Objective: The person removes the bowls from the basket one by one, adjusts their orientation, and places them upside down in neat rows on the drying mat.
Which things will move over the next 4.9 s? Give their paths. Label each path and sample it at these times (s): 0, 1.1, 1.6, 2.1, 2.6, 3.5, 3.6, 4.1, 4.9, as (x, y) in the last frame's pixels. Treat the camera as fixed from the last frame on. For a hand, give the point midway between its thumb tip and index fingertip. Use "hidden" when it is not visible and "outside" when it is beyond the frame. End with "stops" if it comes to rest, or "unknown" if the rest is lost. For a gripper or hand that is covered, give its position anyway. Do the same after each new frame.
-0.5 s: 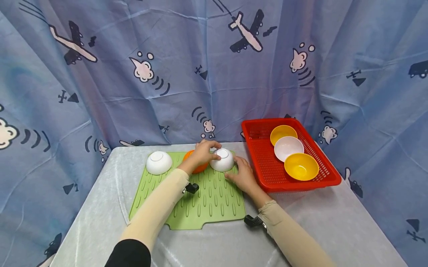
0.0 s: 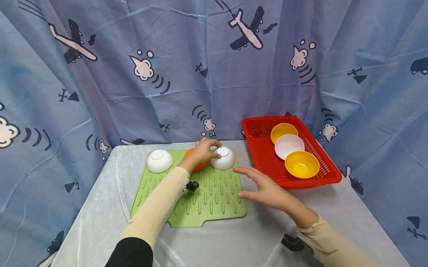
yellow bowl: (302, 165) (302, 165) (300, 166) (298, 160) (283, 145) (215, 172) (213, 173) (211, 175) (205, 179)
left hand: (229, 151) (229, 151) (229, 151) (229, 151) (229, 151) (227, 150) (227, 150) (208, 150) (202, 184)
right hand: (243, 181) (308, 165) (307, 167) (305, 160) (290, 145) (223, 172) (221, 173) (219, 175) (213, 180)

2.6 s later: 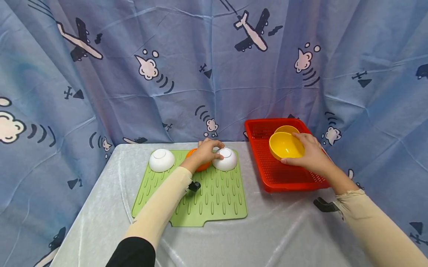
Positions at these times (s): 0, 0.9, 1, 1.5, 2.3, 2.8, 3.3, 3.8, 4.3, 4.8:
yellow bowl: (286, 147) (217, 172) (216, 174) (213, 176) (207, 180) (205, 180) (200, 176) (201, 181) (203, 176) (180, 182)
left hand: (231, 152) (230, 150) (229, 151) (211, 150) (204, 184) (203, 182) (198, 181) (198, 185) (199, 179) (176, 184)
right hand: (293, 147) (225, 172) (224, 174) (222, 176) (215, 180) (214, 181) (217, 171) (213, 178) (215, 173) (193, 181)

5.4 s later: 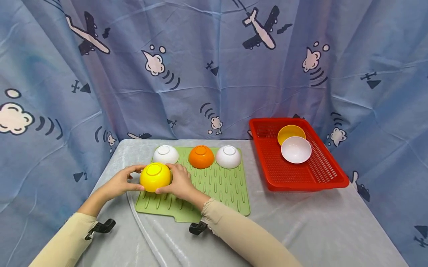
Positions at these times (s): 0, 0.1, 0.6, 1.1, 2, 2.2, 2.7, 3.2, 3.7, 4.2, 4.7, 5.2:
white bowl: (296, 150) (296, 150) (296, 150) (296, 150) (296, 150) (296, 150) (296, 150) (296, 150) (294, 149) (291, 150) (293, 136) (279, 139)
left hand: (155, 176) (155, 179) (157, 182) (160, 174) (165, 175) stops
right hand: (169, 177) (168, 179) (171, 181) (171, 182) (177, 173) (203, 159) (274, 137) (300, 143) (301, 148) (298, 150) (300, 137) (285, 141)

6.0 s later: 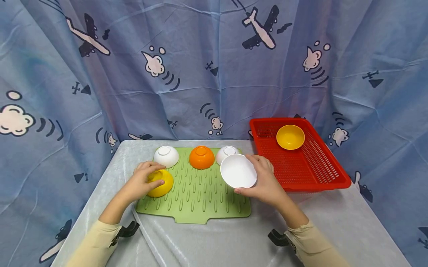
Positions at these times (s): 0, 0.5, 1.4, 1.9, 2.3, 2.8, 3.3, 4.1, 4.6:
white bowl: (239, 171) (228, 177) (221, 185) (214, 178) (218, 184) (218, 182) (215, 183) (199, 175) (197, 176)
left hand: (173, 174) (206, 180) (218, 187) (214, 184) (218, 189) (214, 184) (212, 183) (199, 175) (198, 175)
right hand: (247, 173) (237, 178) (230, 186) (237, 174) (234, 181) (234, 180) (233, 183) (215, 179) (213, 178)

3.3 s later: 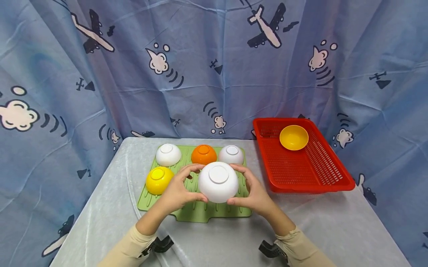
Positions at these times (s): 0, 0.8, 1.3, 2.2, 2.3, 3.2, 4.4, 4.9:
white bowl: (218, 182) (202, 175) (199, 175) (200, 181) stops
left hand: (214, 183) (201, 174) (200, 174) (200, 180) (199, 180) (210, 176) stops
right hand: (236, 183) (217, 178) (215, 177) (215, 182) (215, 182) (214, 183) (301, 136) (302, 138)

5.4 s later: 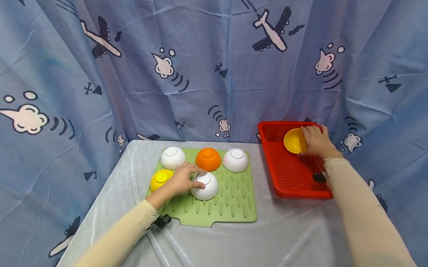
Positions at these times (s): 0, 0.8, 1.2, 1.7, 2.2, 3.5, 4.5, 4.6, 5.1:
yellow bowl: (296, 141) (286, 141) (263, 159) (239, 178) (233, 184) (223, 178) (226, 182) stops
left hand: (213, 179) (212, 179) (212, 179) (212, 180) (218, 179) (221, 184) stops
right hand: (306, 141) (295, 143) (273, 160) (249, 179) (243, 185) (250, 175) (243, 182) stops

